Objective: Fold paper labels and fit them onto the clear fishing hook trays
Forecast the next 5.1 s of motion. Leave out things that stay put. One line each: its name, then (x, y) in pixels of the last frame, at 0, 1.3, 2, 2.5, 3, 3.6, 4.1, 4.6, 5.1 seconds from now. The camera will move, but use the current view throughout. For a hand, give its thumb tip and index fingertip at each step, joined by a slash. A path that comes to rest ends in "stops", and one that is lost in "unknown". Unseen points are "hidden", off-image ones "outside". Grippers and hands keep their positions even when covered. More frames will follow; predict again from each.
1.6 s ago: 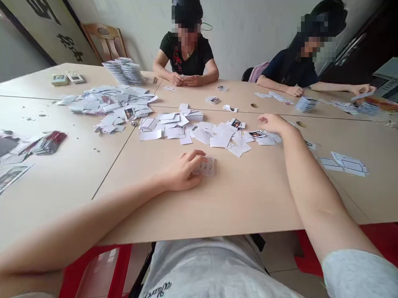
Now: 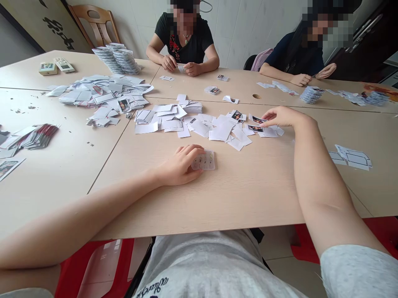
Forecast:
clear fishing hook tray: (204, 161) (205, 169) stops
black printed label: (258, 119) (202, 144) (200, 150) (199, 154) (198, 153) (198, 154) (195, 153) (192, 149) (189, 145)
white backing paper: hidden hidden hidden hidden (202, 160) (202, 159) (203, 157) (204, 152) (205, 148)
left hand: (199, 170)/(205, 155) (190, 146)/(189, 151) (192, 157)/(195, 154) (201, 162)/(199, 159) (199, 157)/(198, 158) (197, 155)/(197, 158) (194, 150)/(193, 153) (190, 144)/(187, 147) (186, 139)/(184, 143)
right hand: (259, 128)/(261, 122) (218, 148)/(210, 145) (211, 153)/(213, 158) (207, 164)/(207, 167) (208, 161)/(208, 165) (209, 160)/(206, 163) (209, 157)/(207, 160) (211, 151)/(211, 156) (214, 148)/(214, 153)

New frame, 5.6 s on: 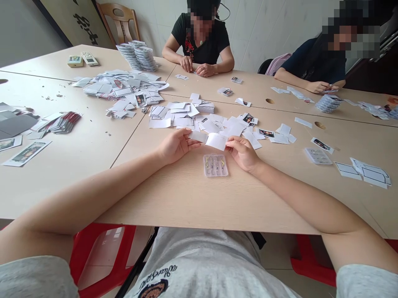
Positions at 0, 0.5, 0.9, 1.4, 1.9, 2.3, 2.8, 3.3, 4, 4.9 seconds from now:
black printed label: (198, 137) (196, 135) (195, 135) (194, 131) (196, 132) (195, 133) (202, 142) (220, 133) (212, 150) (211, 151)
white backing paper: (216, 142) (216, 140) (216, 139) (225, 130) (203, 148) (203, 148) (205, 147) (207, 147) (204, 136) (204, 136)
left hand: (193, 132)/(195, 132) (189, 131)/(191, 130) (189, 132)/(192, 130) (188, 131)/(190, 131) (190, 131)/(192, 133) (191, 132)/(190, 134) (201, 141)/(197, 137) (202, 155)/(205, 150) (202, 149)/(202, 148) (203, 151)/(200, 153)
right hand: (226, 144)/(228, 148) (227, 142)/(229, 145) (227, 142)/(229, 145) (236, 133)/(236, 133) (219, 152)/(214, 153) (220, 152)/(214, 152) (214, 164)/(205, 147) (237, 132)/(231, 127) (221, 147)/(218, 135) (215, 158)/(214, 142)

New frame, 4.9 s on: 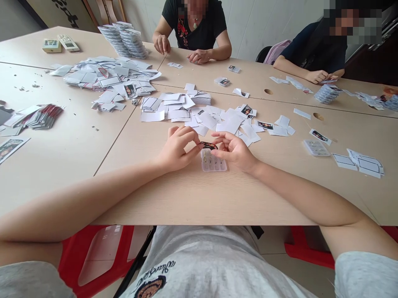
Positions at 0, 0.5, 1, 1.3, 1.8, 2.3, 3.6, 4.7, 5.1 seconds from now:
clear fishing hook tray: (214, 161) (214, 161) (213, 160) (209, 147) (208, 146) (207, 149) (209, 147) stops
black printed label: (208, 146) (210, 144) (230, 136) (223, 141) (217, 142) (213, 143) stops
left hand: (201, 146)/(197, 148) (204, 144)/(198, 146) (211, 173)/(209, 148) (204, 159)/(205, 136) (216, 160)/(203, 138) (213, 151)/(203, 145) (206, 140)/(199, 143) stops
right hand: (213, 153)/(211, 136) (217, 143)/(220, 149) (230, 134)/(232, 138) (222, 138)/(223, 141) (217, 141)/(220, 147) (215, 143)/(219, 148) (218, 141)/(223, 147) (218, 141)/(225, 148) (219, 141)/(226, 149)

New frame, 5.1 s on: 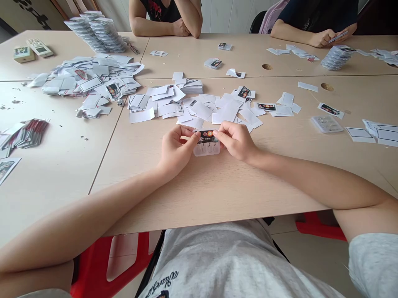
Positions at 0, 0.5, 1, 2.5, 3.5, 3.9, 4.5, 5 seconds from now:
clear fishing hook tray: (206, 144) (206, 144) (206, 144) (207, 145) (208, 143) (207, 154) (209, 146) (209, 152)
black printed label: (207, 137) (207, 136) (206, 136) (207, 136) (208, 134) (205, 145) (207, 137) (211, 143)
left hand: (200, 135)/(193, 141) (200, 134)/(193, 140) (199, 134)/(192, 140) (201, 134)/(193, 140) (193, 129)/(186, 130) (204, 138)/(202, 151) (208, 143)/(212, 139) (209, 147)/(215, 145)
right hand: (215, 133)/(224, 141) (214, 133)/(223, 141) (214, 132)/(223, 141) (214, 133)/(224, 141) (217, 132)/(234, 143) (214, 141)/(231, 149) (213, 131)/(213, 145) (210, 150)/(217, 156)

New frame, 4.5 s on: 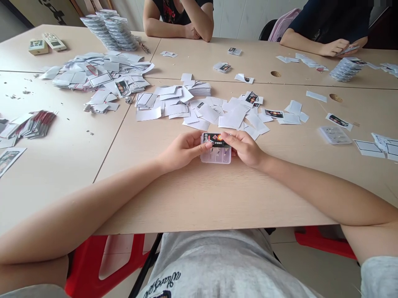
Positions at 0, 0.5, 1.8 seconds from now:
right hand: (222, 134)/(220, 149) (217, 153)/(224, 159) (224, 134)/(221, 150)

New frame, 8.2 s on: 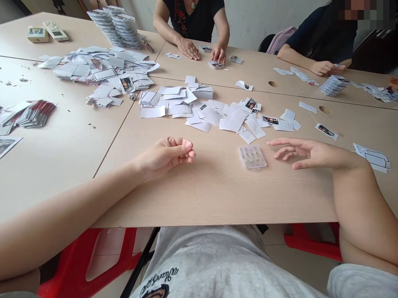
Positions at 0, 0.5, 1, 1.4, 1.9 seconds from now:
clear fishing hook tray: (252, 157) (229, 162) (218, 160) (222, 163) (221, 162)
left hand: (194, 148)/(190, 153) (193, 141)/(183, 164) (204, 196)/(199, 193) (198, 165)/(195, 158) (203, 184)/(202, 181)
right hand: (288, 165)/(271, 145) (261, 178)/(248, 175) (249, 175)/(241, 172) (247, 176)/(250, 177) (244, 173)/(243, 172)

